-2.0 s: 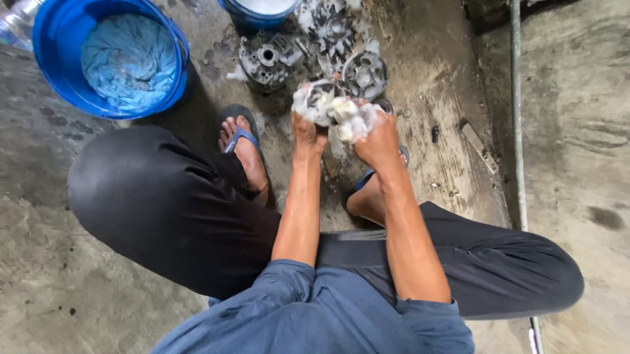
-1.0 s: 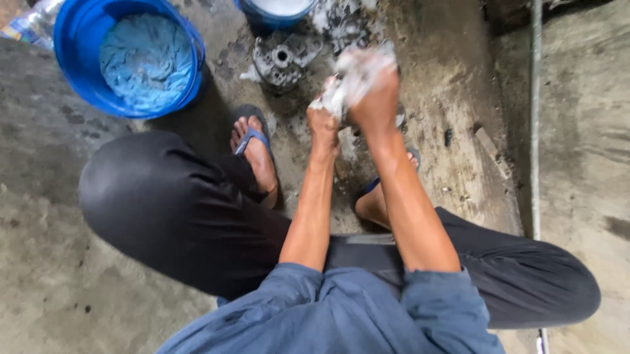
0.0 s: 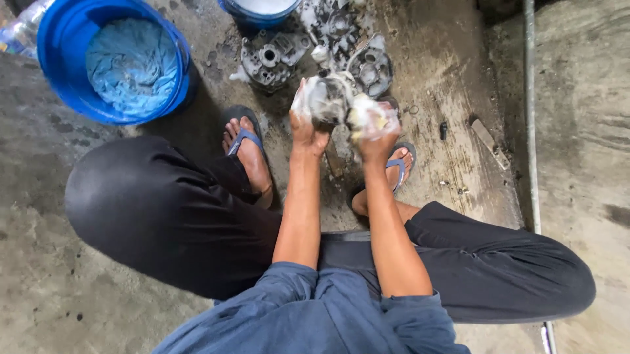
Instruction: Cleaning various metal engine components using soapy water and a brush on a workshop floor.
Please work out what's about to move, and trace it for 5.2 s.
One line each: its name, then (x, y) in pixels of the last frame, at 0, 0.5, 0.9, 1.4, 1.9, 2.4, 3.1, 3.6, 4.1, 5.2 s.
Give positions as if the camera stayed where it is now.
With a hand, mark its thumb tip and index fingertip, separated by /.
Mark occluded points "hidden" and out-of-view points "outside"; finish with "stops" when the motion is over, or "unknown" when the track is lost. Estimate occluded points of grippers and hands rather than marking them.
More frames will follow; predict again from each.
dark metal pump with pipe fittings: (328, 100) (336, 96) (322, 98) (327, 88) (339, 104) (328, 106) (322, 103) (320, 102) outside outside
yellow sponge: (369, 117) (373, 112) (339, 94) (361, 106) (372, 115) (337, 94) (340, 107) outside hidden outside
left hand: (314, 85)/(335, 72) (311, 67)/(338, 70) (315, 85)/(324, 80) (317, 92)/(318, 94) (300, 79)/(325, 77) (335, 92)/(331, 80) (315, 91)/(322, 77) (297, 81)/(314, 76) outside outside
right hand: (369, 112)/(368, 109) (380, 110)/(390, 105) (329, 90)/(340, 86) (358, 109)/(382, 95) (378, 104)/(382, 91) (325, 97)/(339, 83) (330, 100)/(339, 98) outside outside outside

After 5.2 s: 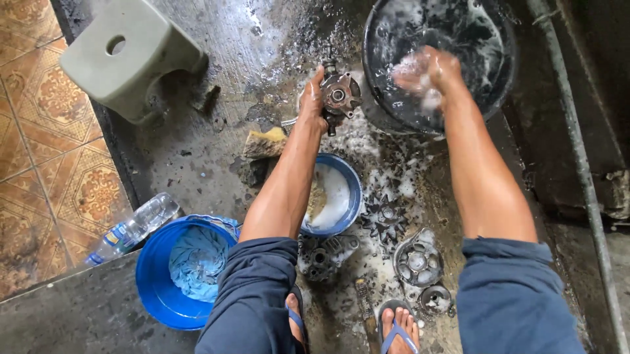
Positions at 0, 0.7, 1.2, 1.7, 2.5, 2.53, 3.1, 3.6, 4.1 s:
dark metal pump with pipe fittings: (340, 96) (334, 72) (327, 85) (326, 88) (329, 88) (328, 88) (329, 83) (330, 84) (341, 94)
left hand: (322, 67)/(326, 82) (300, 57)/(329, 68) (317, 61)/(332, 68) (310, 69)/(320, 71) (308, 57)/(326, 63) (306, 57)/(327, 62) (316, 60)/(327, 67) (313, 60)/(326, 68) (317, 73)/(326, 77)
right hand: (423, 47)/(413, 64) (323, 81)/(332, 49) (414, 40)/(409, 58) (367, 40)/(349, 62) (379, 39)/(354, 61) (369, 39)/(347, 61) (425, 58)/(419, 70) (408, 45)/(415, 61) (364, 51)/(354, 47)

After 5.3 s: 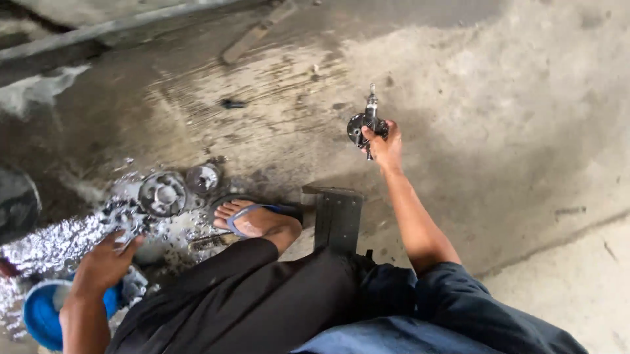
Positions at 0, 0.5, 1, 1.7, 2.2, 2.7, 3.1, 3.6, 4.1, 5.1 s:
dark metal pump with pipe fittings: (366, 128) (384, 145) (400, 169) (400, 169) hidden hidden hidden hidden hidden hidden
round silver alternator cover: (163, 194) (163, 194) (163, 194) (163, 194) (163, 194) (163, 194) (163, 194) (187, 156) (186, 188) (177, 194)
wooden-handled wire brush: (212, 241) (212, 241) (212, 241) (212, 241) (212, 241) (212, 241) (212, 241) (212, 241) (212, 241) (200, 250)
left hand: (141, 234)/(125, 228) (153, 186)/(136, 172) (281, 162)/(273, 153) (346, 207)/(350, 196) (361, 250)/(349, 205) (305, 326)/(316, 305) (120, 285)/(125, 276) (165, 243)/(170, 239) (194, 228)/(203, 223) (200, 241)/(200, 241)
right hand: (363, 127)/(380, 121) (383, 145)/(397, 145) (327, 111)/(333, 104) (288, 60)/(296, 63) (336, 29)/(334, 31) (273, 4)/(275, 18) (111, 199)/(102, 164) (196, 184)/(195, 172) (202, 174)/(199, 178) (236, 232)/(236, 220)

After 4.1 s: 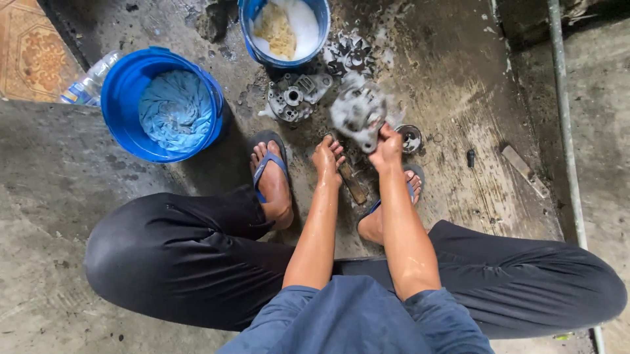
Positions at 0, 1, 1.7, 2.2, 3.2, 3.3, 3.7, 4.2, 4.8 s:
round silver alternator cover: (358, 112) (357, 111) (357, 111) (362, 112) (371, 113) (369, 118) (357, 123) stops
wooden-handled wire brush: (350, 179) (334, 162) (305, 6) (344, 65) (392, 134) (391, 130) (379, 133) (380, 108) (379, 115)
left hand: (328, 138)/(330, 141) (308, 144)/(306, 144) (327, 146)/(326, 145) (337, 142)/(336, 142) (358, 136)/(374, 87) (353, 137)/(366, 93) (355, 145)/(350, 101) stops
right hand: (382, 122)/(378, 121) (340, 175)/(349, 169) (332, 49)/(333, 28) (304, 37)/(309, 28) (386, 158)/(393, 149) (382, 156)/(391, 145) (364, 156)/(376, 144) (364, 140)/(369, 134) (365, 148)/(375, 134)

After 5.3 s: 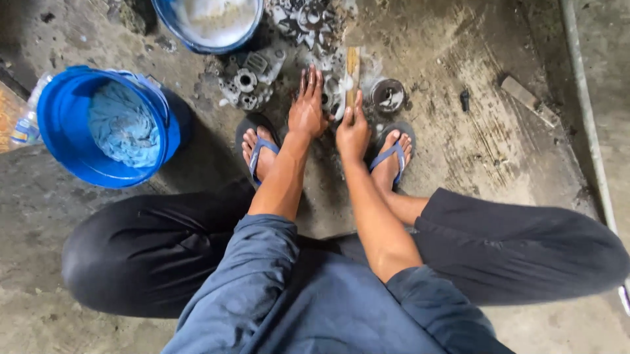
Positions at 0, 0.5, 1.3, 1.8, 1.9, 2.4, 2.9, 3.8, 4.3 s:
round silver alternator cover: (334, 90) (329, 92) (325, 99) (323, 100) (323, 97) (322, 96) (323, 96) (326, 94) (323, 99)
wooden-handled wire brush: (352, 77) (341, 121) (340, 118) (335, 89) (337, 88) (337, 124) (341, 93) (340, 72) (340, 119)
left hand: (332, 121)/(316, 75) (330, 121)/(314, 74) (324, 116)/(316, 75) (325, 115)/(315, 77) (324, 113)/(315, 75) stops
right hand: (346, 117)/(356, 100) (338, 143)/(349, 127) (340, 144)/(346, 131) (337, 121)/(343, 106) (338, 125)/(343, 109) (338, 148)/(344, 132) (337, 125)/(346, 111) (342, 108)/(348, 92) (337, 141)/(344, 125)

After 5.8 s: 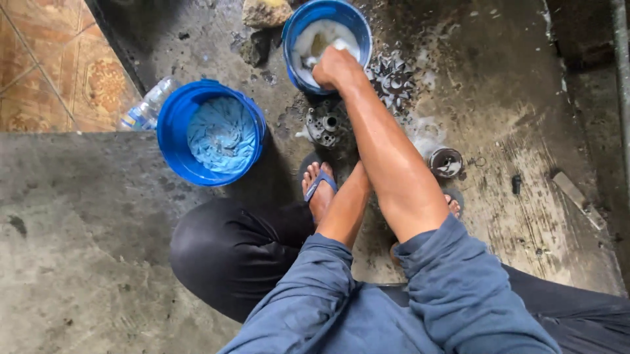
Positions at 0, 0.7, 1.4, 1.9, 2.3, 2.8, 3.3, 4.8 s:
wooden-handled wire brush: hidden (419, 162) (397, 146) (398, 138) (398, 151) (390, 173) (398, 136) (396, 153)
left hand: (373, 134)/(369, 113) (376, 163)/(370, 129) (373, 160)/(367, 130) (375, 160)/(369, 130) (376, 160)/(369, 131) stops
right hand: (323, 72)/(323, 75) (409, 184)/(418, 176) (388, 170)/(400, 161) (385, 171)/(395, 162) (386, 176)/(398, 167) (384, 195)/(394, 185) (390, 165)/(398, 158) (388, 179)/(400, 170)

